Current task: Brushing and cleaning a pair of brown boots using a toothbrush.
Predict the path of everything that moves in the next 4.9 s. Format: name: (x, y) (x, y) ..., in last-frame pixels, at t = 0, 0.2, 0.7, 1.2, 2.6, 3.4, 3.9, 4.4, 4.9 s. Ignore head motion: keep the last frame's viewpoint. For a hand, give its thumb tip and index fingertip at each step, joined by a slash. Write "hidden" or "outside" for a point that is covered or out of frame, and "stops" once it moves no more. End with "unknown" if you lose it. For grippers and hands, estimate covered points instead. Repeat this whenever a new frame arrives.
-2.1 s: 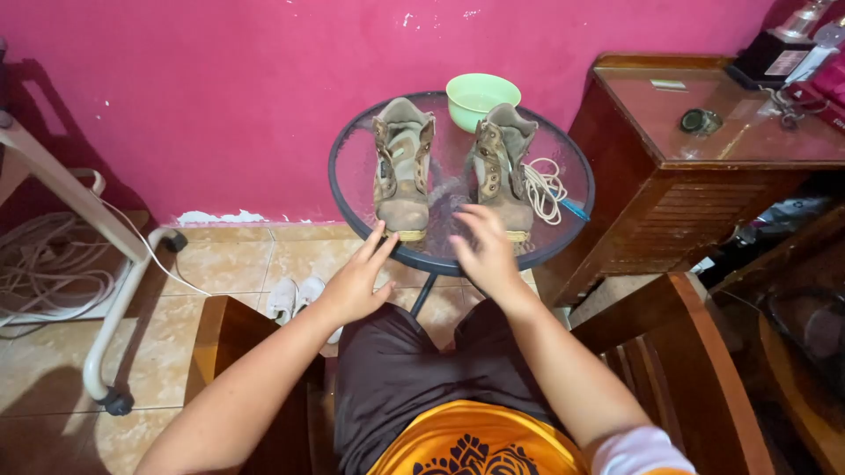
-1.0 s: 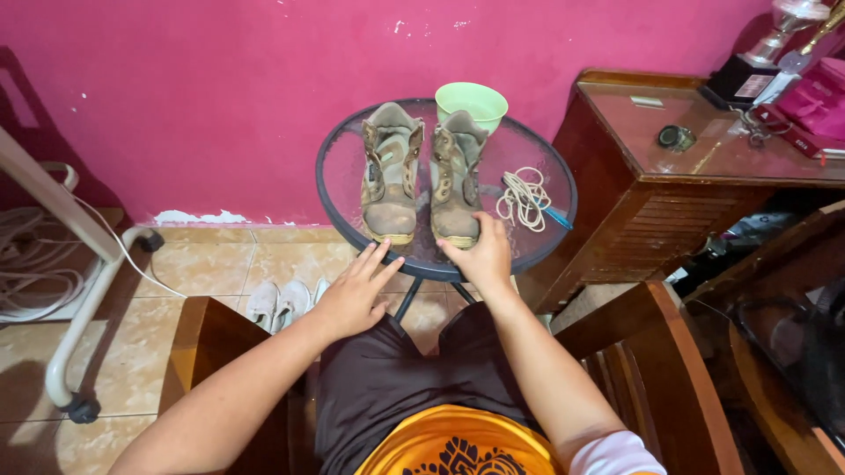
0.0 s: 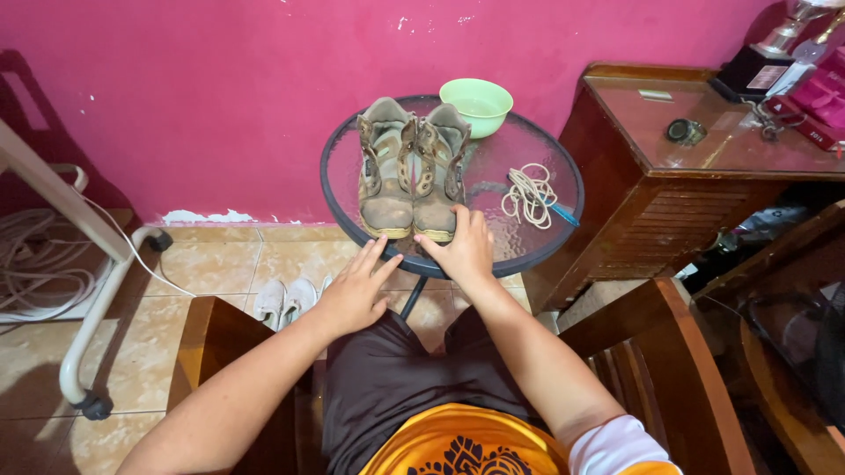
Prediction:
brown boot: (440, 175) (439, 175) (440, 173) (439, 173) (439, 173) (439, 173) (444, 174) (453, 218) (454, 218)
blue toothbrush: (558, 210) (558, 210) (558, 210) (558, 210) (559, 173) (508, 224) (522, 255) (529, 248) (480, 294)
left hand: (385, 302)/(401, 257) (386, 306)/(402, 261) (387, 308)/(404, 264) (400, 303)/(403, 265) (398, 312)/(405, 272) (408, 297)/(419, 265) (441, 248)/(443, 211) (461, 299)/(428, 254) (435, 268)/(415, 266)
right hand: (419, 241)/(453, 209) (421, 241)/(453, 208) (428, 228)/(460, 202) (495, 207)/(491, 214) (597, 165)/(596, 174) (536, 240)/(531, 249) (551, 277)/(545, 287) (551, 282)/(538, 292) (509, 308)/(497, 303)

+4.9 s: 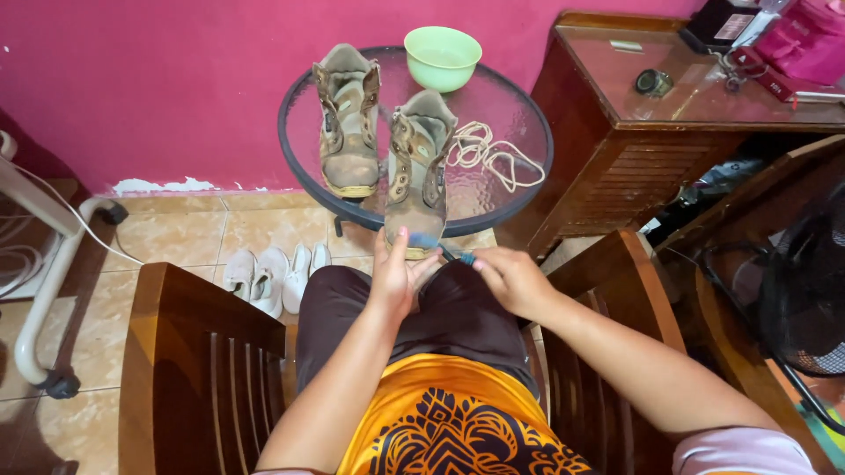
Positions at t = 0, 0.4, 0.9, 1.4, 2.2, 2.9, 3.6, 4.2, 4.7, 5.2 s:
brown boot: (419, 174) (422, 184) (422, 190) (418, 187) (438, 193) (439, 197) (464, 204) (459, 204) (452, 198) (447, 195)
blue toothbrush: (446, 251) (454, 250) (471, 228) (479, 214) (448, 258) (446, 243) (466, 237) (471, 236) (461, 244) (451, 268)
left hand: (400, 225)/(381, 226) (393, 242)/(385, 229) (387, 245)/(390, 229) (383, 242)/(392, 235) (401, 250)/(393, 228) (396, 250)/(432, 245) (429, 274)/(429, 254) (421, 270)/(425, 247) (416, 266)/(419, 244) (408, 261)/(416, 243)
right hand: (474, 263)/(463, 259) (484, 259)/(473, 253) (500, 244)/(493, 244) (503, 237)/(495, 234) (484, 265)/(469, 261) (489, 259)/(478, 248) (510, 249)/(497, 244) (528, 251)/(505, 241) (502, 257)/(490, 245) (488, 266)/(474, 258)

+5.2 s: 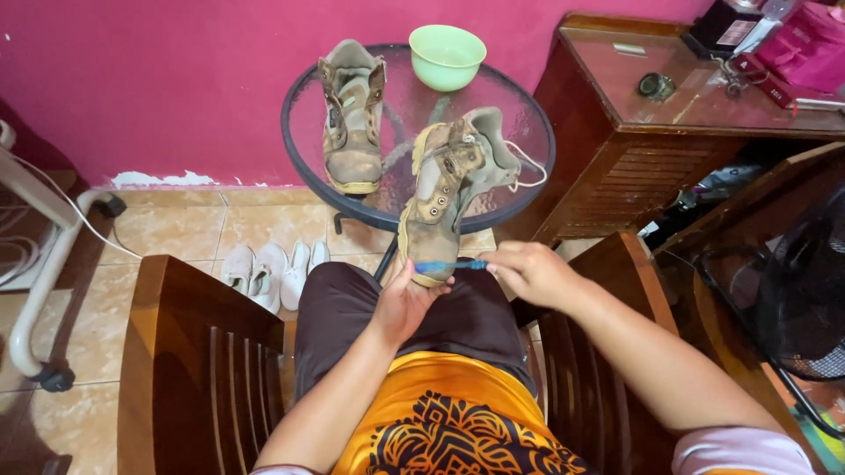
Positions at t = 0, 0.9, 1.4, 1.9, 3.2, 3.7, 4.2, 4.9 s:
brown boot: (449, 193) (421, 185) (419, 184) (420, 184) (453, 194) (461, 195) (450, 192) (429, 186)
blue toothbrush: (453, 265) (450, 256) (468, 228) (453, 244) (446, 242) (454, 236) (450, 251) (461, 235)
left hand: (409, 258)/(418, 240) (389, 244)/(419, 235) (391, 244)/(417, 237) (407, 247)/(406, 244) (445, 273)/(401, 245) (450, 264)/(404, 230) (442, 268)/(398, 238) (406, 247)/(404, 230)
right hand: (490, 263)/(475, 256) (490, 262)/(481, 252) (498, 239)/(489, 233) (488, 253)/(477, 242) (495, 259)/(483, 246) (502, 249)/(486, 240) (491, 258)/(482, 249) (497, 250)/(488, 239)

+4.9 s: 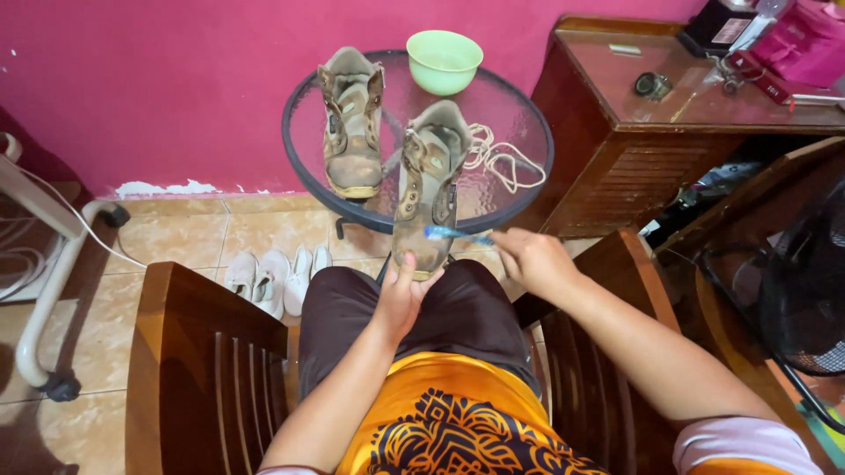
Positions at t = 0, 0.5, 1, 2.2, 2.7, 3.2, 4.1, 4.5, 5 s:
brown boot: (429, 189) (430, 184) (429, 181) (436, 189) (437, 191) (439, 191) (444, 195) stops
blue toothbrush: (462, 236) (459, 247) (466, 246) (478, 219) (493, 202) (507, 192) (524, 184) (521, 183) (505, 190)
left hand: (408, 250)/(406, 233) (409, 245)/(371, 229) (428, 254)/(398, 219) (391, 249)/(388, 229) (378, 240)/(383, 223) (403, 241)/(380, 219) (388, 242)/(376, 231) (388, 246)/(376, 235) (404, 253)/(386, 234)
right hand: (498, 250)/(489, 240) (494, 255)/(481, 248) (497, 257)/(488, 250) (505, 237)/(495, 225) (517, 227)/(506, 215) (526, 218)/(518, 207) (544, 209)/(536, 197) (539, 210)/(532, 201) (530, 213)/(522, 203)

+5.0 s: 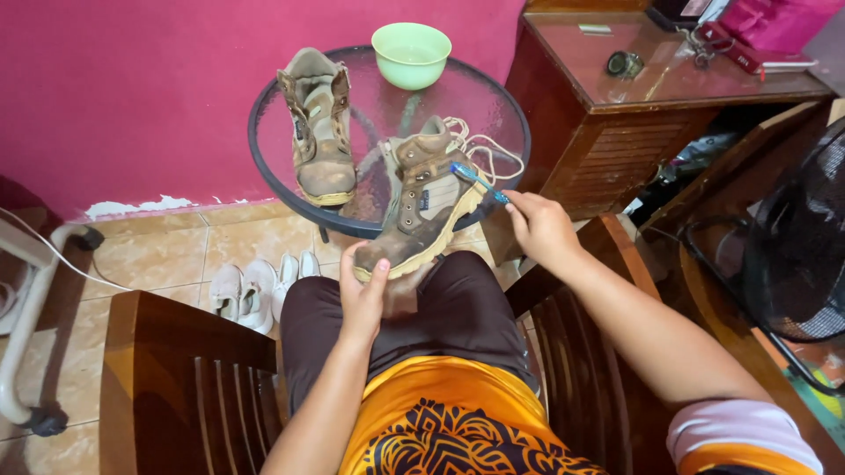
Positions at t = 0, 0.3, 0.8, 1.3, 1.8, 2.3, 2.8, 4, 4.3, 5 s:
brown boot: (422, 199) (435, 205) (437, 205) (442, 209) (436, 204) (441, 203) (440, 203) (431, 203) (431, 205) (446, 208)
blue toothbrush: (482, 185) (454, 219) (475, 197) (505, 166) (476, 195) (512, 159) (507, 165) (494, 176) (490, 176) (514, 159)
left hand: (384, 258)/(363, 240) (405, 268)/(374, 239) (416, 272)/(382, 242) (417, 275)/(383, 243) (400, 268)/(373, 239) (408, 271)/(379, 241) (404, 268)/(376, 240) (390, 263)/(368, 241) (394, 266)/(371, 242) (417, 279)/(387, 246)
right hand: (509, 207)/(500, 196) (503, 232)/(490, 222) (517, 209)/(508, 202) (528, 195)/(521, 181) (506, 211)/(500, 200) (527, 191)/(521, 179) (526, 194)/(516, 181) (516, 209)/(502, 188) (512, 208)/(498, 186) (532, 193)/(523, 167)

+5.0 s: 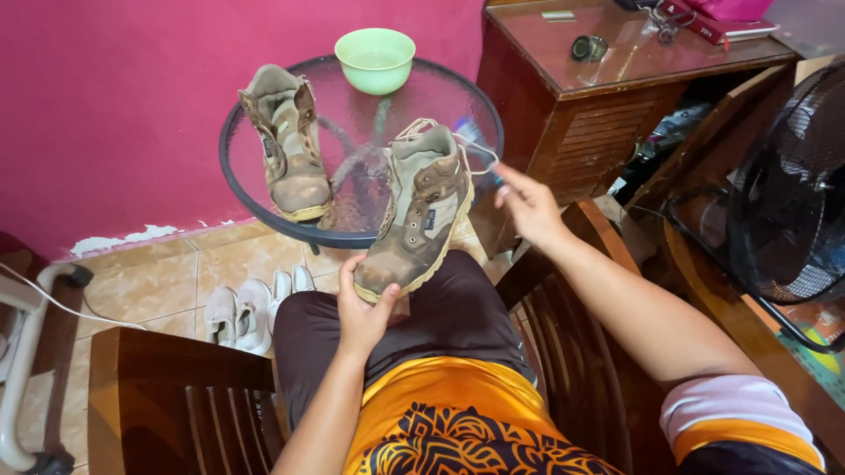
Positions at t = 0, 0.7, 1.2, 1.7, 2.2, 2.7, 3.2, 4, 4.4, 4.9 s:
brown boot: (420, 211) (405, 206) stops
blue toothbrush: (483, 154) (473, 168) (473, 169) (468, 176) (435, 221) (432, 236) (422, 259) (454, 201) (477, 174) (470, 181)
left hand: (399, 284)/(365, 255) (378, 275)/(355, 259) (368, 271)/(352, 260) stops
right hand: (506, 187)/(494, 162) (498, 202)/(484, 177) (504, 202)/(487, 180) (501, 209)/(483, 186) (487, 232)/(462, 221) (477, 241)/(454, 233) (470, 255)/(452, 251) (487, 219)/(478, 208) (505, 198)/(500, 188) (497, 202)/(493, 193)

